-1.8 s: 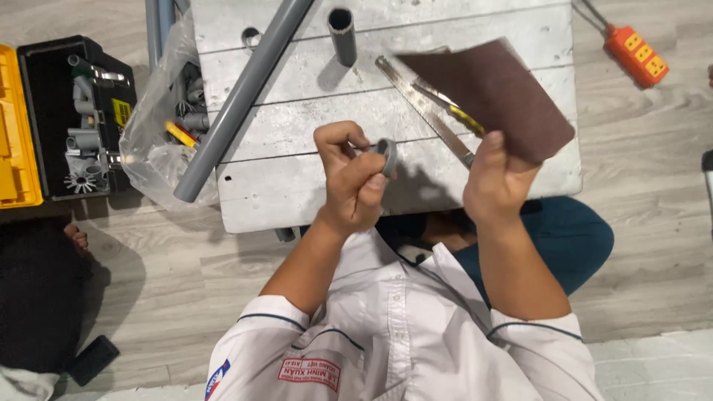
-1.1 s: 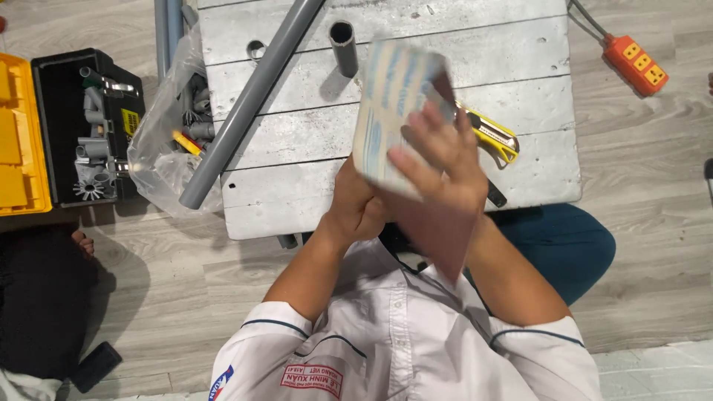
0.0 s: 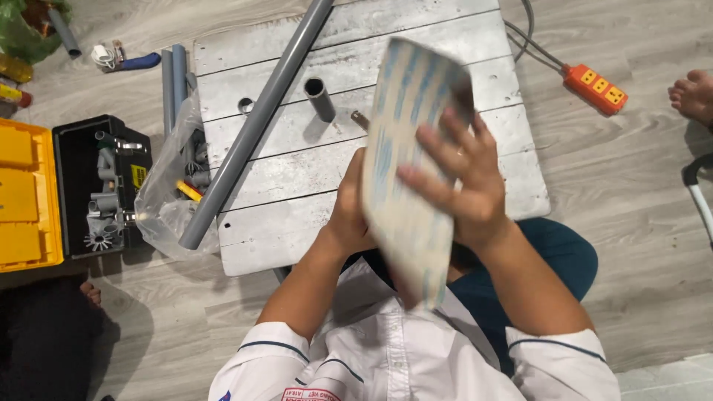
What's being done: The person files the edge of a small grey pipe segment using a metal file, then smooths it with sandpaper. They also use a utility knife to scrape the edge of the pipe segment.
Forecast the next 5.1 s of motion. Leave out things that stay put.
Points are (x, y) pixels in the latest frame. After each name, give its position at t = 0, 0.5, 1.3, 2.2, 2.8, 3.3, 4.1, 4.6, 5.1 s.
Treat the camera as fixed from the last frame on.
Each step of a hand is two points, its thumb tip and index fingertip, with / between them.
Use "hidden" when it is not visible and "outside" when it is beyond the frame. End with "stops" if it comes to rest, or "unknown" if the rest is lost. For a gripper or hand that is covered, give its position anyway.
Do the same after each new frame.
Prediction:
small grey pipe ring: (367, 183) (378, 188) (366, 180) (364, 166) (355, 158) (353, 156) (352, 164) stops
brown sandpaper sheet: (414, 167) (480, 122) (383, 112) stops
long flat metal file: (365, 124) (365, 124) (365, 124) (417, 158) (418, 170) (433, 189) (403, 189) (399, 196) (398, 196)
left hand: (386, 197)/(404, 180) (362, 202)/(382, 207) (354, 194)/(366, 169) (362, 177)/(367, 161) (357, 172)/(361, 147) (349, 169)/(355, 146) (350, 182)/(354, 157) stops
right hand: (392, 196)/(387, 190) (499, 153)/(499, 124) (429, 128)/(430, 103) (435, 187)/(444, 166) (471, 228)/(475, 219) (495, 237)/(492, 240) (473, 246)/(472, 244) (469, 248)/(471, 246) (466, 253)/(468, 249)

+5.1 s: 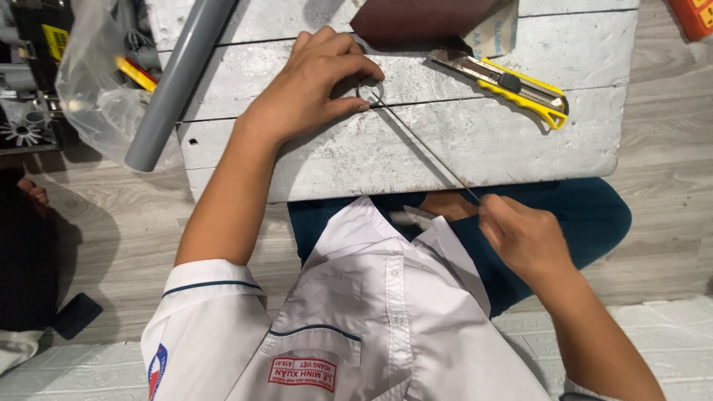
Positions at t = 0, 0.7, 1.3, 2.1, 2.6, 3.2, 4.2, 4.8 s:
small grey pipe ring: (370, 92) (378, 98) (381, 120) (357, 122) (379, 134) (380, 146) (398, 136) (405, 146)
long flat metal file: (429, 151) (485, 130) (461, 106) stops
yellow utility knife: (504, 84) (504, 84) (500, 84) (526, 112) (438, 168) (417, 183) (470, 186) (432, 182)
left hand: (365, 115)/(377, 79) (373, 126)/(385, 82) (370, 138)/(376, 126) (349, 135)/(349, 109) (386, 162)/(378, 109) (378, 168)/(385, 117) (399, 163)/(384, 147) (401, 168)/(398, 153)
right hand: (485, 215)/(491, 214) (518, 197)/(523, 192) (506, 104)/(523, 86) (496, 134)/(522, 100) (434, 190)/(448, 110) (401, 202)/(411, 144) (478, 181)/(476, 127) (427, 198)/(426, 132)

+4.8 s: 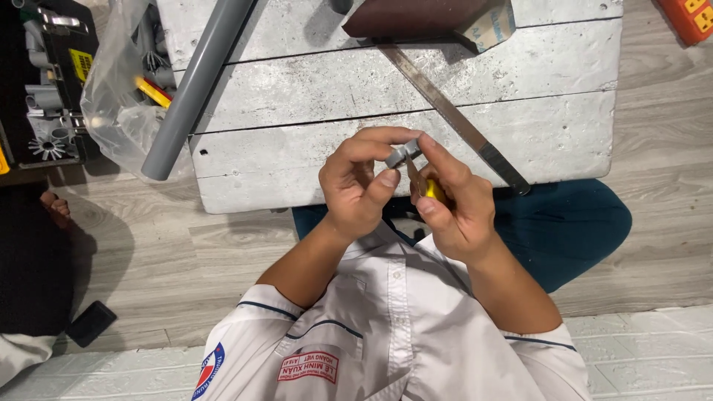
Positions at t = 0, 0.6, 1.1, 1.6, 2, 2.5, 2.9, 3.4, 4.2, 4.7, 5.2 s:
small grey pipe ring: (402, 153) (375, 151) (386, 164) (383, 174) (387, 179) (393, 182) (396, 188) (394, 180) (405, 168) (406, 157) (413, 151)
yellow utility knife: (426, 186) (408, 181) (406, 193) (409, 198) (409, 200) (411, 204) (413, 207) (407, 200) (409, 191) (407, 183) (428, 186)
left hand: (398, 174)/(395, 159) (367, 158)/(376, 155) (380, 171)/(385, 177) (387, 182)/(389, 182) (389, 185)/(394, 182) (396, 189)/(403, 181) (401, 198)/(406, 185) (393, 193)/(399, 180) (399, 181)/(405, 173) (398, 169)/(402, 167) (403, 167)/(407, 162)
right hand: (424, 203)/(422, 139) (407, 194)/(400, 140) (406, 207)/(399, 152) (402, 212)/(397, 159) (408, 218)/(398, 166) (413, 218)/(407, 166) (411, 224)/(407, 174) (395, 218)/(396, 173) (402, 204)/(419, 163) (394, 195)/(414, 156) (425, 199)/(438, 158)

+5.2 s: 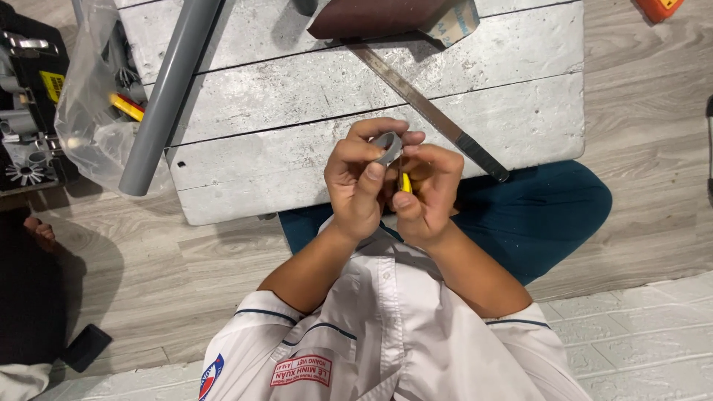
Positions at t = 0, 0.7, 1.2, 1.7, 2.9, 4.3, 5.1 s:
small grey pipe ring: (385, 148) (347, 134) (363, 151) (375, 138) (368, 166) (336, 139) (341, 135)
long flat metal file: (427, 110) (427, 110) (427, 110) (427, 110) (427, 110) (437, 110) (402, 179)
yellow utility knife: (404, 182) (427, 182) (424, 188) (415, 174) (512, 116) (499, 99) (499, 99)
left hand: (376, 164)/(381, 159) (362, 148)/(357, 107) (362, 174)/(376, 145) (367, 151)/(383, 131) (368, 198)/(377, 155) (334, 155)/(344, 128) (343, 153)/(343, 123)
right hand: (402, 194)/(413, 153) (415, 189)/(426, 175) (415, 192)/(418, 186) (407, 186)/(410, 175) (494, 112)/(512, 108) (486, 181)/(494, 180) (470, 218)/(475, 221)

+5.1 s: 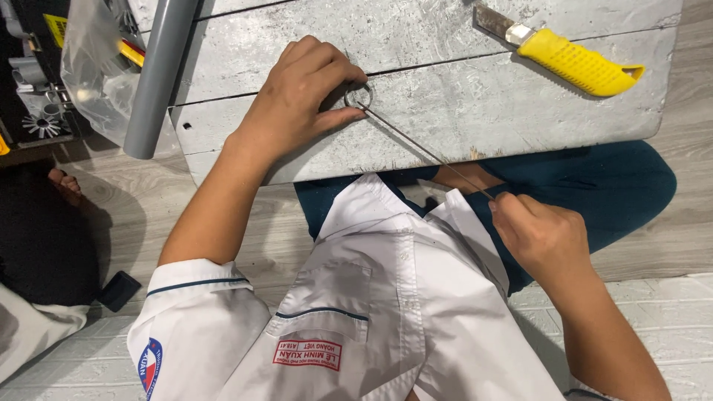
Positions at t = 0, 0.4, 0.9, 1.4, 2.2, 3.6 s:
left hand: (359, 119)/(360, 82) (362, 121)/(360, 84) (362, 124)/(357, 90) (363, 125)/(356, 91) (363, 126)/(356, 90) (361, 130)/(355, 99)
right hand: (500, 201)/(506, 206) (498, 203)/(503, 210) (495, 207)/(497, 222) (493, 212)/(493, 221) (496, 210)/(499, 218) (499, 219)/(505, 215)

